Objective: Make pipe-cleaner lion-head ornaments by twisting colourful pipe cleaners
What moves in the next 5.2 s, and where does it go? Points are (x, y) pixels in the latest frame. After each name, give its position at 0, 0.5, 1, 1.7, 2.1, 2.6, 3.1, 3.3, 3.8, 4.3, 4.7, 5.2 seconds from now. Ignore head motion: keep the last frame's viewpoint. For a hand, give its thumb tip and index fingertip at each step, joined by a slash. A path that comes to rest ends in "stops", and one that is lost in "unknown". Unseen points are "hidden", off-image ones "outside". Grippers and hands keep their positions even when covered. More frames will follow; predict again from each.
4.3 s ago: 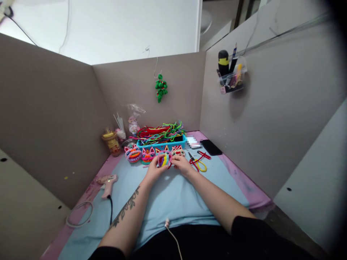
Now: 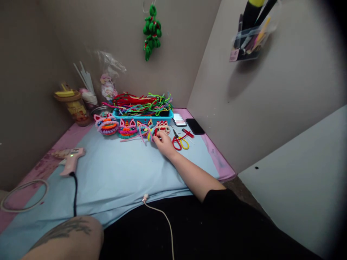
right hand: (155, 137)/(157, 140) (155, 137)/(157, 140) (158, 132)/(161, 137) (152, 136)/(154, 140) (154, 135)/(157, 138) (154, 135)/(155, 134) (158, 132)/(159, 135) (156, 134)/(158, 136) (156, 136)/(157, 136) (159, 131)/(162, 131) stops

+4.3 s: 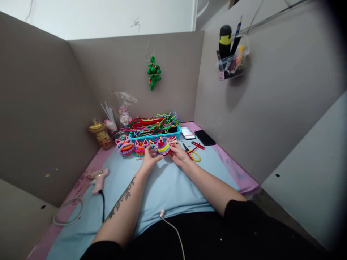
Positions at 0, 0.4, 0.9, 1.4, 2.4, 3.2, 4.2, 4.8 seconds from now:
rainbow-striped pipe-cleaner lion head piece: (164, 148) (163, 146) (163, 145) (159, 146) (159, 149) stops
left hand: (162, 155)/(152, 146) (164, 153)/(156, 146) (160, 151)/(153, 148) (158, 150)/(152, 147) (162, 153)/(155, 147) (163, 154)/(156, 147) (155, 150)/(152, 148) (161, 154)/(152, 147)
right hand: (169, 146)/(173, 146) (169, 147)/(172, 146) (168, 148)/(172, 147) (164, 151)/(168, 152) (165, 153)/(164, 154) (165, 154)/(164, 156) (166, 152)/(164, 153) (164, 156)/(163, 158)

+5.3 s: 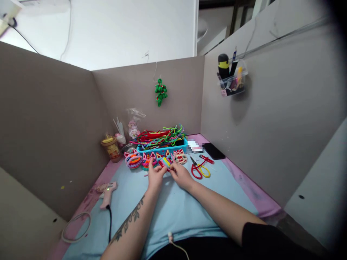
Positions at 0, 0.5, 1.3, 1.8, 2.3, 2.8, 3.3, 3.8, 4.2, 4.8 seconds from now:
rainbow-striped pipe-cleaner lion head piece: (165, 163) (164, 163) (162, 161) (158, 160) (160, 160) (162, 160) (165, 161) stops
left hand: (167, 166)/(153, 158) (167, 166)/(153, 158) (164, 165)/(153, 159) (157, 162)/(148, 160) (158, 162)/(150, 160) (159, 163)/(153, 159) (162, 163)/(156, 160) (160, 162)/(154, 160) (159, 163)/(153, 161) (162, 165)/(156, 160)
right hand: (172, 170)/(171, 171) (173, 170)/(172, 172) (173, 171)/(170, 172) (175, 167)/(171, 166) (176, 165)/(173, 164) (173, 171)/(170, 171) (173, 168)/(171, 169) (172, 167)/(172, 169) (172, 167)/(170, 169) (169, 169)/(167, 170)

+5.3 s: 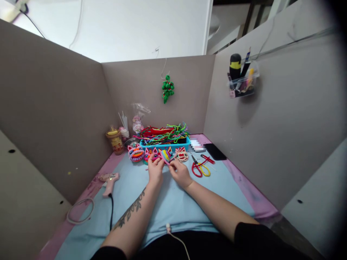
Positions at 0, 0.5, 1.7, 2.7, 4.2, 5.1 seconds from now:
left hand: (164, 159)/(155, 153) (167, 160)/(158, 155) (169, 161)/(159, 153) (167, 161)/(159, 158) (165, 158)/(158, 155) (169, 160)/(162, 156)

